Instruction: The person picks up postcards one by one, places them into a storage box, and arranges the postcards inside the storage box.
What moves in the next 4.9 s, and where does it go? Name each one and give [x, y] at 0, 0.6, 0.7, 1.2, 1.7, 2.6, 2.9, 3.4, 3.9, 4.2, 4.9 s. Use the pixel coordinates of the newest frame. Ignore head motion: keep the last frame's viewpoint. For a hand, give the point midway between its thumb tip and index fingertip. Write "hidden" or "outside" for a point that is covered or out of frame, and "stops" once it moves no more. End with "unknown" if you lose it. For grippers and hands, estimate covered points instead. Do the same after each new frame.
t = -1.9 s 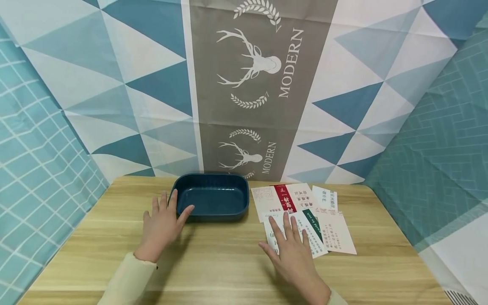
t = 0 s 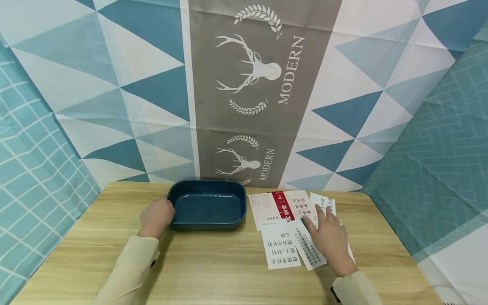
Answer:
pale pink postcard with red text: [333, 242] [333, 242] [333, 242] [333, 242] [333, 241] [333, 240] [333, 240] [334, 239] [333, 234] [334, 235] [311, 222]
right hand: [309, 213] [322, 213] [324, 214] [330, 232] [333, 239] [331, 237] [332, 235] [337, 230] [346, 225] [343, 222] [311, 206]

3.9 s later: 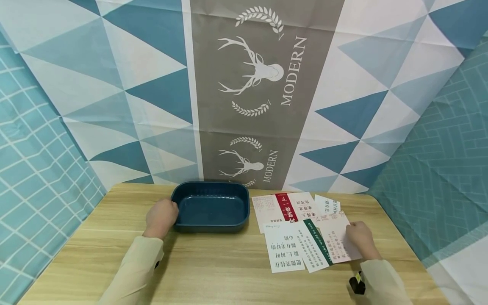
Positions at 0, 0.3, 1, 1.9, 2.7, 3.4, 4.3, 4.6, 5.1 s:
pale pink postcard with red text: [337, 237] [337, 238] [313, 224] [291, 220] [276, 213] [261, 207] [236, 199] [229, 196] [221, 196]
right hand: [351, 228] [348, 225] [315, 208] [286, 202] [270, 196] [253, 190] [230, 183] [223, 181] [214, 181]

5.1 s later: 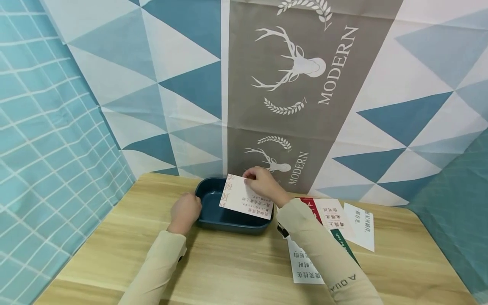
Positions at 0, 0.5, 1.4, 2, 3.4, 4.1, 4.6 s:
pale pink postcard with red text: [246, 197] [243, 199] [240, 209] [239, 212] [234, 214] stops
right hand: [239, 181] [235, 183] [231, 195] [228, 201] [227, 206] [245, 197] [268, 193]

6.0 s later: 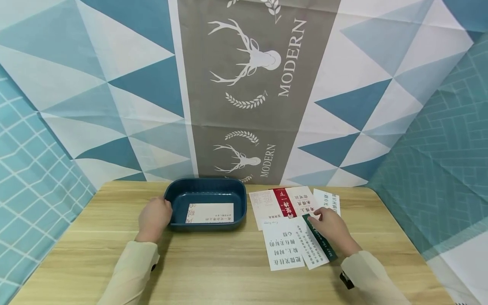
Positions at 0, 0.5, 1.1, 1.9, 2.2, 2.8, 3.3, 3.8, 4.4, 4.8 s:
white postcard with green stripe: [313, 241] [313, 241] [314, 240] [314, 240] [317, 241] [324, 238] [322, 231] [305, 223] [282, 213] [278, 211]
right hand: [310, 220] [316, 230] [312, 238] [312, 238] [316, 233] [328, 222] [322, 213] [298, 206] [278, 196] [273, 193]

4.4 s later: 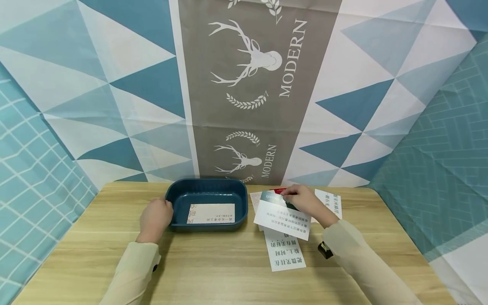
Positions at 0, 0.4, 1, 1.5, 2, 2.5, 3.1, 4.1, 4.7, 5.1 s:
white postcard with green stripe: [283, 215] [279, 213] [270, 210] [262, 206] [252, 202] [241, 198] [230, 195] [216, 197] [212, 206] [213, 209]
right hand: [279, 197] [274, 194] [265, 191] [255, 189] [245, 185] [233, 181] [222, 179] [207, 182] [204, 191] [204, 196]

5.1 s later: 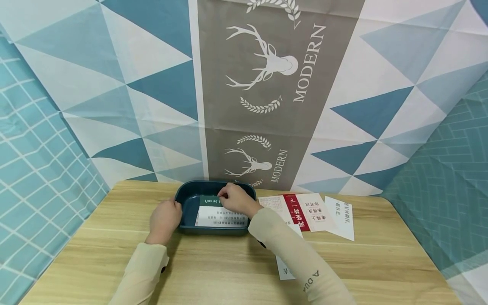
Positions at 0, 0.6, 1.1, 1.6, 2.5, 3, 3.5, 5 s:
right hand: [214, 199] [212, 204] [212, 207] [213, 207] [236, 198] [264, 205] [290, 216] [291, 247]

